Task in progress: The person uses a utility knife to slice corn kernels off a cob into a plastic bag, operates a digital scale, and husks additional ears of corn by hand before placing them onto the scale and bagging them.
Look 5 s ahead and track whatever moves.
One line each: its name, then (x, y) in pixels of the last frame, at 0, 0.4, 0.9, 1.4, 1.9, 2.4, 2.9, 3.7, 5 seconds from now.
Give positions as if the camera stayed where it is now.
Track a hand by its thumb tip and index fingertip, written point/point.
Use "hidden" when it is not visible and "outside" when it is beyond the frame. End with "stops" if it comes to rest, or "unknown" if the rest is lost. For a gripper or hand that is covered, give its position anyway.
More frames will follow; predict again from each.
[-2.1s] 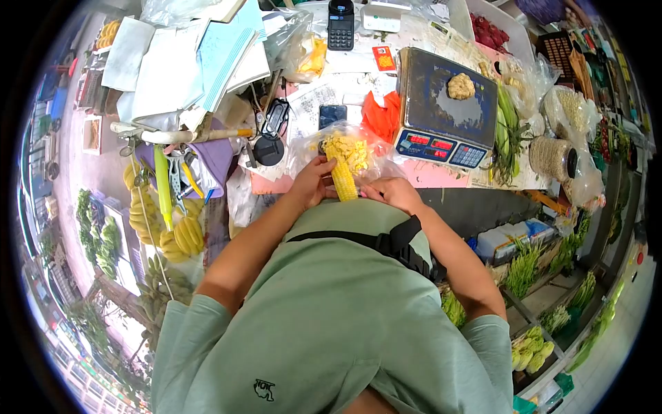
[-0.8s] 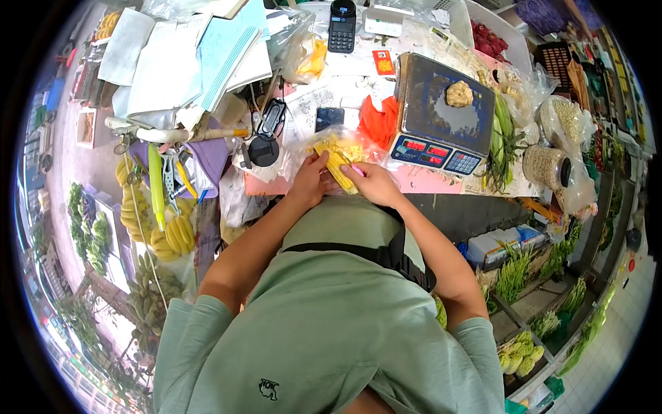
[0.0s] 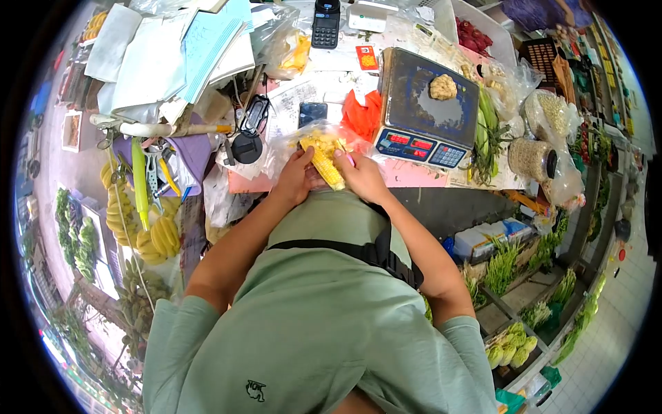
yellow corn cob: (327, 169) (326, 168) (330, 176) (327, 177) (323, 180) (323, 181) (324, 181) (323, 180) (314, 181)
left hand: (312, 146)/(319, 148) (310, 147)/(318, 148) (316, 152)/(323, 154) (322, 152)/(330, 154) (314, 155)/(319, 150) (311, 158)/(316, 148) (314, 160)/(322, 151) (312, 164)/(320, 154) (301, 164)/(308, 158)
right hand: (341, 153)/(345, 163) (334, 162)/(339, 172) (331, 158)/(336, 165) (339, 151)/(344, 159) (345, 151)/(347, 160) (337, 149)/(337, 160) (337, 148)/(339, 159) (334, 160)/(336, 164) (343, 201)/(352, 204)

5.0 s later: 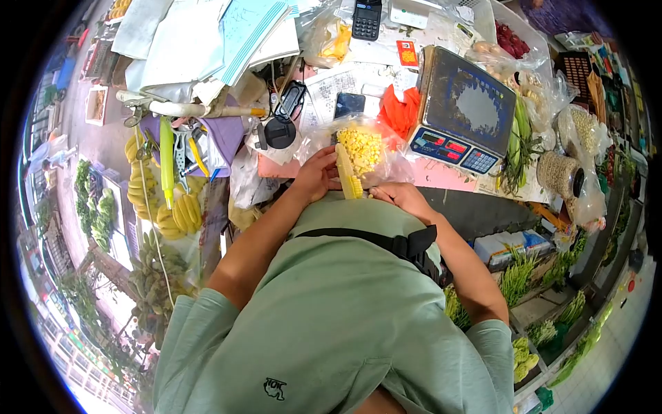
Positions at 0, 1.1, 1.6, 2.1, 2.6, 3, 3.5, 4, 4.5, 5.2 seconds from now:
yellow corn cob: (346, 173) (353, 169) (351, 173) (349, 173) (349, 165) (351, 147) (354, 149) hidden hidden hidden
pink utility knife: hidden (361, 149) (364, 162) (370, 188) (390, 170) (406, 158) (432, 159) (543, 174) (622, 143) (543, 156)
clear plastic bag of corn kernels: (360, 148) (360, 148) (360, 148) (360, 148) (365, 145) (362, 149) (368, 153) (475, 158) (553, 138) (538, 177)
left hand: (335, 154)/(342, 149) (342, 145)/(347, 142) (341, 149)/(346, 145) (338, 150)/(340, 147) (335, 142)/(336, 139) (326, 131)/(327, 131) (320, 153)/(305, 142) (341, 84)/(339, 52) (571, 52)/(563, 46) (537, 126)/(530, 125)
right hand: (375, 197)/(383, 201) (366, 143)/(366, 153) (366, 155)/(367, 163) (371, 180)/(375, 186) (387, 165)/(392, 176) (396, 164)/(409, 160) (424, 154)/(422, 157) (542, 140)/(538, 122) (617, 137)/(611, 122) (539, 156)/(549, 136)

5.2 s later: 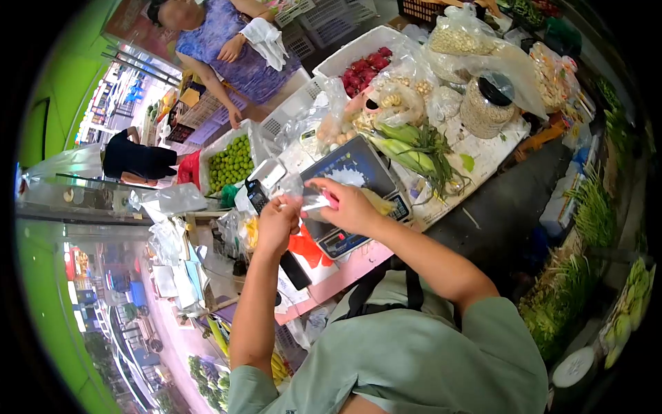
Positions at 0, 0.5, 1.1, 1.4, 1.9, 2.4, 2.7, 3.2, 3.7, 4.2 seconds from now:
pink utility knife: (330, 199) (328, 198) (390, 182) (378, 192) (329, 216) (322, 212) (339, 204) (333, 196) (351, 148) (351, 166)
clear plastic bag of corn kernels: (362, 205) (334, 218) (347, 208) (338, 214) (322, 229) (340, 179) (343, 178) (330, 184) (244, 145) (224, 157)
left hand: (299, 196)/(296, 203) (311, 217)/(311, 218) (298, 214)/(295, 209) (301, 217)/(309, 222) (290, 215)/(305, 220) (301, 207)/(310, 209) (301, 213)/(306, 213) (324, 209)/(305, 186) (225, 162)/(221, 158) (215, 158)/(212, 156)
right hand: (319, 210)/(313, 185) (324, 209)/(325, 200) (385, 179)/(396, 184) (373, 189)/(375, 191) (313, 217)/(322, 216) (315, 215)/(306, 204) (336, 205)/(335, 201) (331, 205)/(329, 190) (358, 152)/(356, 150) (351, 177)/(350, 177)

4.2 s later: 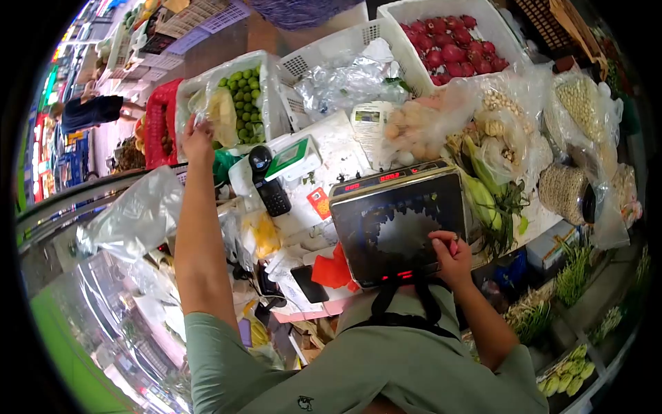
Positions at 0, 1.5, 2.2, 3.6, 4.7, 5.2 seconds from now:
pink utility knife: (453, 247) (292, 255) (303, 254) stops
clear plastic bag of corn kernels: (219, 116) (242, 125) stops
ear of corn in green husk: (484, 174) (487, 175) (439, 313) (484, 335) (530, 315) (543, 310)
left hand: (205, 120)/(198, 112) (296, 261)/(282, 254) (423, 365)/(423, 327) (495, 360)/(496, 342) (535, 337)/(537, 326) (552, 330)/(551, 321)
right hand: (436, 241)/(432, 237) (494, 197)/(508, 186) (453, 352)/(451, 361) (519, 366)/(517, 355) (548, 340)/(546, 331) (562, 350)/(562, 337)

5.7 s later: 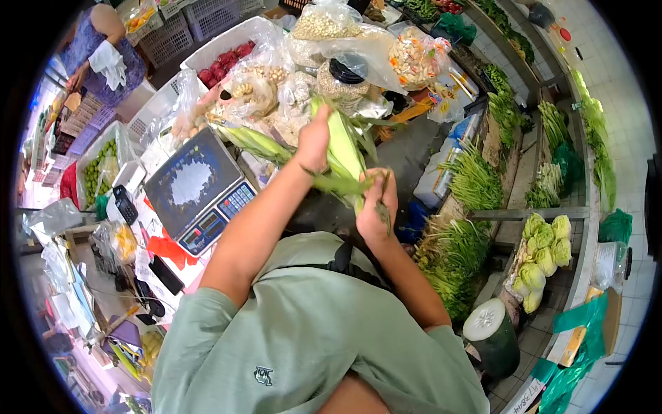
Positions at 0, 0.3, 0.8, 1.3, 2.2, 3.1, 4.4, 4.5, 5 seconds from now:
ear of corn in green husk: (340, 145) (346, 137) (367, 162) (313, 198) (276, 210) (211, 220) (180, 194) stops
ear of corn in green husk: (253, 143) (253, 143) (253, 143) (253, 143) (253, 143) (253, 143) (251, 148) (259, 154) (301, 184)
left hand: (330, 104)/(340, 120) (333, 98)/(338, 113) (367, 117)/(372, 135) (309, 179)/(331, 196) (237, 168)/(319, 214) (219, 211)/(208, 214) (222, 235)/(206, 220) (232, 227)/(214, 208) (304, 214)/(311, 190)
right hand: (377, 176)/(367, 177) (388, 215)/(380, 219) (355, 214)/(355, 208) (328, 249)/(331, 233) (367, 249)/(378, 240) (437, 195)/(433, 209) (260, 154)/(274, 159) (277, 163)/(288, 169) (331, 174)/(316, 179)

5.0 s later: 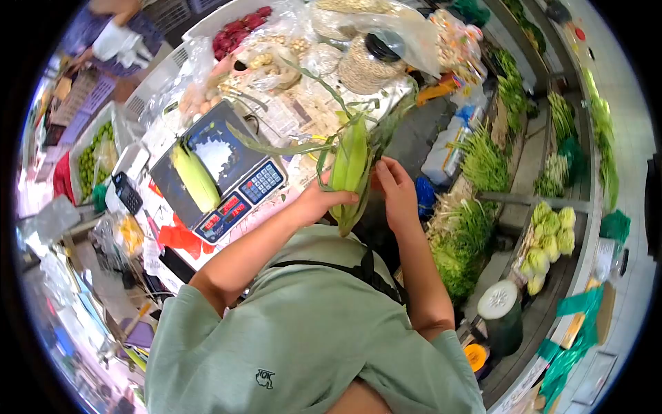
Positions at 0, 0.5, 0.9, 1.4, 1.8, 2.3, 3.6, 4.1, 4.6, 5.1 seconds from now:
ear of corn in green husk: (351, 169) (353, 179) (351, 181) (357, 184) (344, 191) (342, 192) (341, 171) (322, 142) (371, 169) (327, 181)
left hand: (353, 200)/(358, 174) (345, 212)/(355, 177) (341, 212)/(358, 185) (368, 183)/(366, 179) (342, 185)/(343, 179) (339, 188)/(341, 177) (351, 162)/(344, 155) (300, 108)/(306, 117) (386, 179)/(374, 156) (291, 158)/(328, 160)
right hand: (388, 160)/(367, 163) (369, 155)/(356, 160) (371, 169)/(363, 170) (374, 185)/(368, 185) (361, 184)/(358, 180) (367, 179)/(363, 177) (381, 176)/(374, 181) (398, 230)/(407, 244) (358, 204)/(366, 174) (347, 206)/(348, 201)

